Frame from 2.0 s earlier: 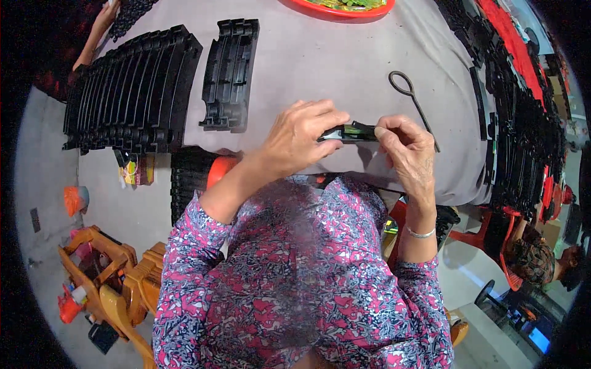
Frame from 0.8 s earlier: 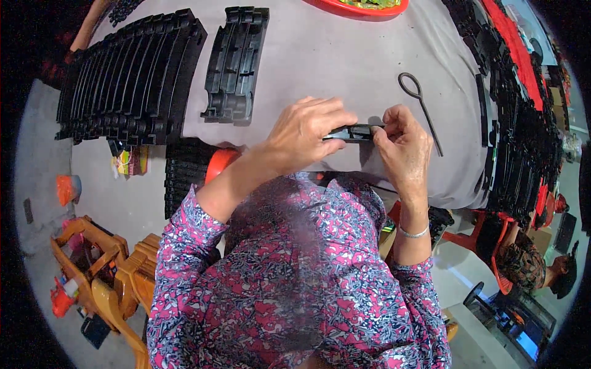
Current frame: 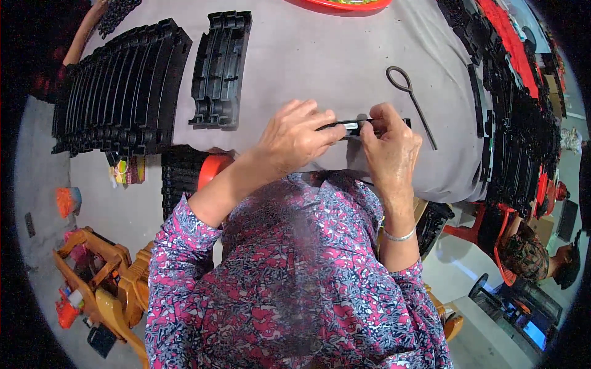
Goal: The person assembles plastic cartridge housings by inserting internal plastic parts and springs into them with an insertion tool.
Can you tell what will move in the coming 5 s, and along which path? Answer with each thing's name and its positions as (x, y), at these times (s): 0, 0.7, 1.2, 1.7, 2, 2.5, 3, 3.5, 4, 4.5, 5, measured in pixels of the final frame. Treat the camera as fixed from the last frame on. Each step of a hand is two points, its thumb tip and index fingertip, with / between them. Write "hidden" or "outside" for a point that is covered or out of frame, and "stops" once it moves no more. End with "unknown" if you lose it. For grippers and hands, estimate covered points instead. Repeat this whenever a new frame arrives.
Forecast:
metal insertion tool with loop handle: (414, 100) (414, 100) (414, 100) (414, 100) (414, 100) (416, 99) (446, 100) (421, 110) (411, 113) (419, 115) (417, 117)
left hand: (328, 144)/(340, 131) (328, 144)/(335, 131) (328, 143)/(334, 129) (327, 142)/(335, 128) (335, 145)/(344, 129) (347, 145)/(361, 134) (346, 149)/(364, 131) (346, 150)/(363, 130) (346, 150)/(363, 130) (342, 153)/(368, 133) (343, 152)/(367, 135)
right hand: (368, 122)/(373, 116) (348, 140)/(347, 130) (347, 140)/(346, 133) (373, 127)/(373, 121) (415, 98)/(421, 89) (411, 95)/(412, 89) (445, 90)/(443, 86) (459, 80)/(431, 106) (443, 86)/(423, 115) (453, 93)/(430, 122) (453, 97)/(430, 123)

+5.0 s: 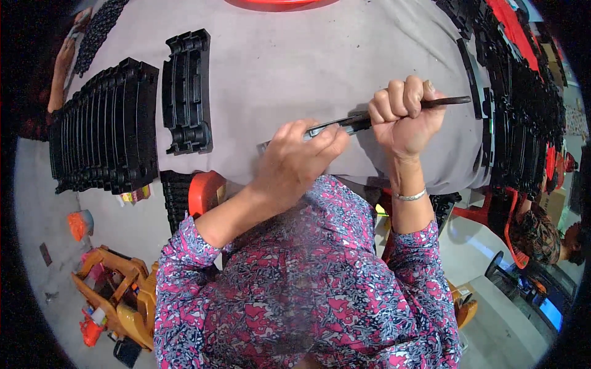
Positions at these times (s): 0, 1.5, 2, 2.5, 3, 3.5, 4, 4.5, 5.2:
black plastic cartridge housing: (323, 130) (323, 130) (321, 130) (323, 129) (323, 130) (323, 130) (339, 125) (327, 128) (328, 131)
metal insertion tool with loop handle: (395, 110) (389, 115) (380, 119) (395, 112) (398, 111) (392, 114) (454, 116) (408, 114) (423, 136)
left hand: (324, 154)/(345, 134) (325, 154)/(347, 132) (326, 154)/(345, 133) (326, 152)/(342, 131) (327, 154)/(345, 133) (329, 153)/(347, 133) (326, 149)/(344, 132) (286, 140)/(300, 113) (320, 136)/(323, 99)
right hand: (436, 80)/(413, 113) (425, 91)/(405, 121) (410, 91)/(393, 124) (438, 85)/(415, 114) (444, 89)/(417, 117) (435, 92)/(409, 120) (477, 85)/(459, 117) (387, 106)/(377, 95) (440, 100)/(419, 134)

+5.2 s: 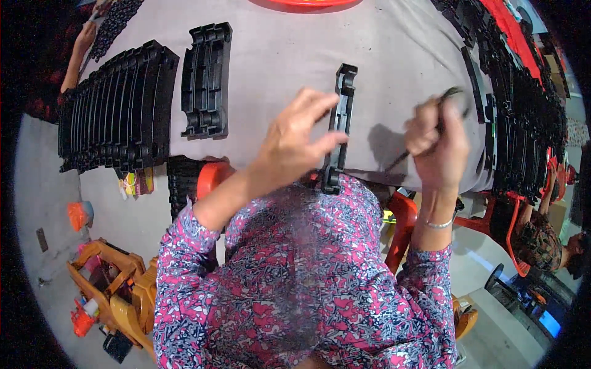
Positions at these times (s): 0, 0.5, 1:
metal insertion tool with loop handle: (430, 129) (392, 73) (375, 67)
left hand: (332, 133)/(336, 96) (345, 181)/(345, 138) (344, 182)/(343, 139)
right hand: (446, 99)/(426, 131) (418, 33)/(398, 65) (390, 21)/(379, 54)

